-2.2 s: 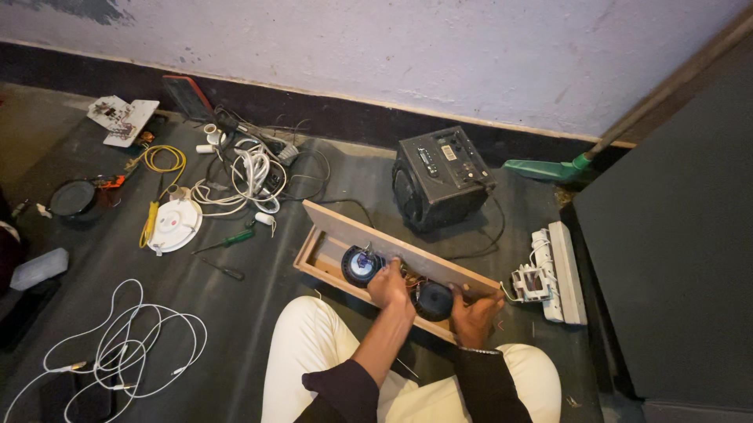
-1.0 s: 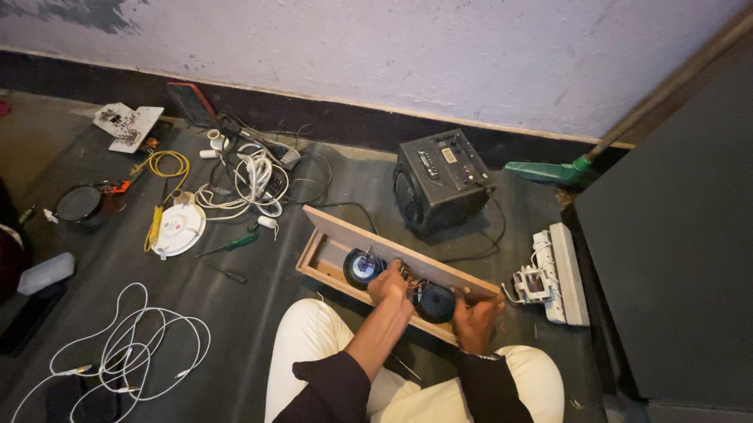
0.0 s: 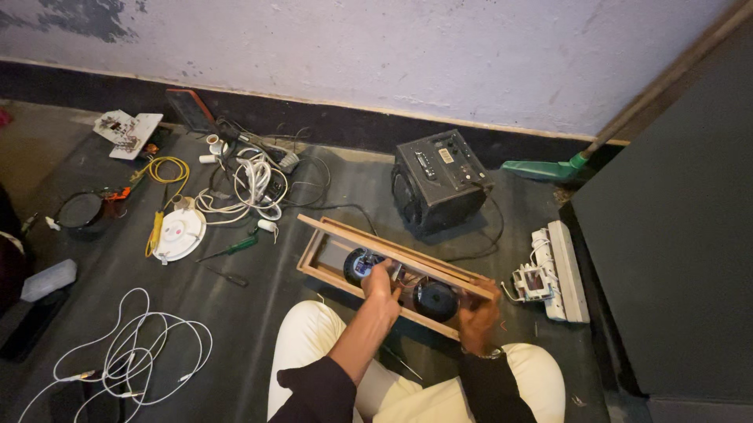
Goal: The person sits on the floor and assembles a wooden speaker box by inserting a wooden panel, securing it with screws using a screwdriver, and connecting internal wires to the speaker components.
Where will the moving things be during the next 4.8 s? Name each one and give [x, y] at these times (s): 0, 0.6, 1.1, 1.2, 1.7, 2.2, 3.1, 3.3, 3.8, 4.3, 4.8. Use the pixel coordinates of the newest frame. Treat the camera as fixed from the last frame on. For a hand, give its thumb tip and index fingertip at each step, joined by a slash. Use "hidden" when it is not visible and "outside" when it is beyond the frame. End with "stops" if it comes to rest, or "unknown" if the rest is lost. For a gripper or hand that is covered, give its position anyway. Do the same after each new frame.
wooden panel with cutouts: [397, 256] [399, 253] [400, 254] [402, 252] [405, 251] [405, 249] [406, 247] stops
small wired circuit board: [397, 271] [399, 268] [398, 267] [399, 266] [400, 260] [400, 260] [405, 255] stops
left hand: [388, 262]/[390, 265] [397, 266]/[392, 266] [389, 258]/[399, 232] [390, 260]/[406, 237] [393, 255]/[404, 239] [390, 258]/[406, 239] [394, 254]/[408, 234] [394, 254]/[407, 233] [397, 247]/[408, 232] stops
right hand: [460, 289]/[476, 284] [459, 288]/[478, 282] [458, 287]/[481, 278] [457, 286]/[483, 277] [459, 281]/[495, 268] [469, 282]/[508, 266] [469, 277]/[501, 279] [410, 314]/[421, 311] [396, 346]/[393, 336] [386, 349]/[386, 338] [378, 330]/[370, 321]

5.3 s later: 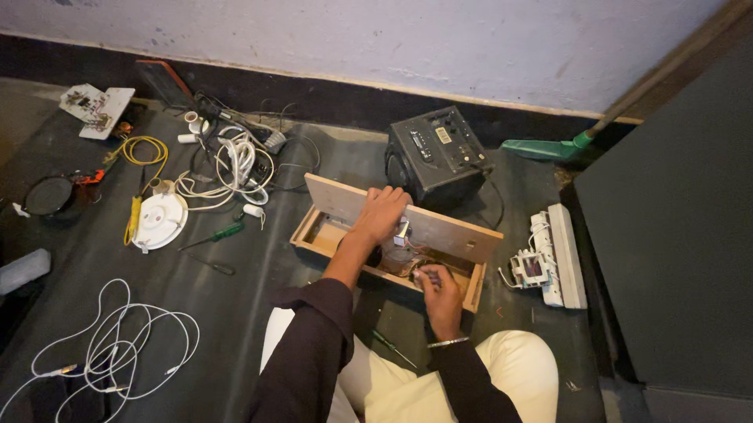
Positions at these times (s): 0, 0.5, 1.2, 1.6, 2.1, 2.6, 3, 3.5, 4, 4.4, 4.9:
small wired circuit board: [401, 231] [400, 232] [401, 233] [402, 227] [405, 224] [406, 216] stops
left hand: [397, 222]/[407, 205] [393, 225]/[405, 204] [397, 218]/[406, 204] [399, 212]/[413, 194] [404, 210]/[412, 196] [395, 213]/[407, 206] [407, 235]/[407, 208] stops

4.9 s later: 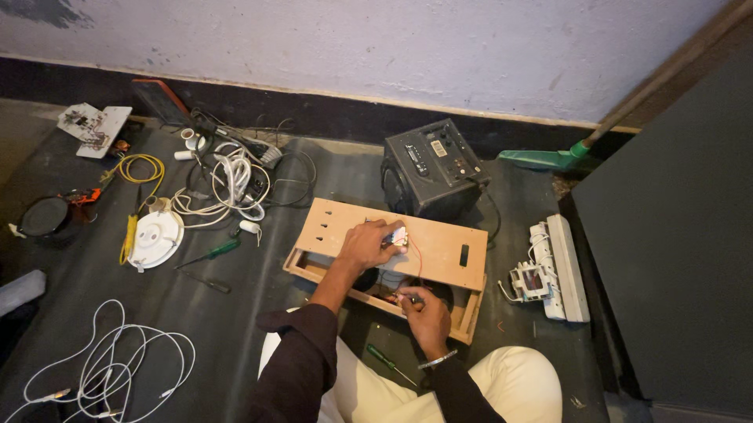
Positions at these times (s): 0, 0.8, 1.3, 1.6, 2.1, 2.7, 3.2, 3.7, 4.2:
right hand: [401, 298]/[403, 292] [400, 297]/[403, 291] [400, 296]/[402, 291] [399, 296]/[402, 291] [406, 286]/[407, 281] [405, 257]/[406, 251] [402, 257]/[401, 250] [404, 265]/[395, 249] [397, 261]/[398, 252]

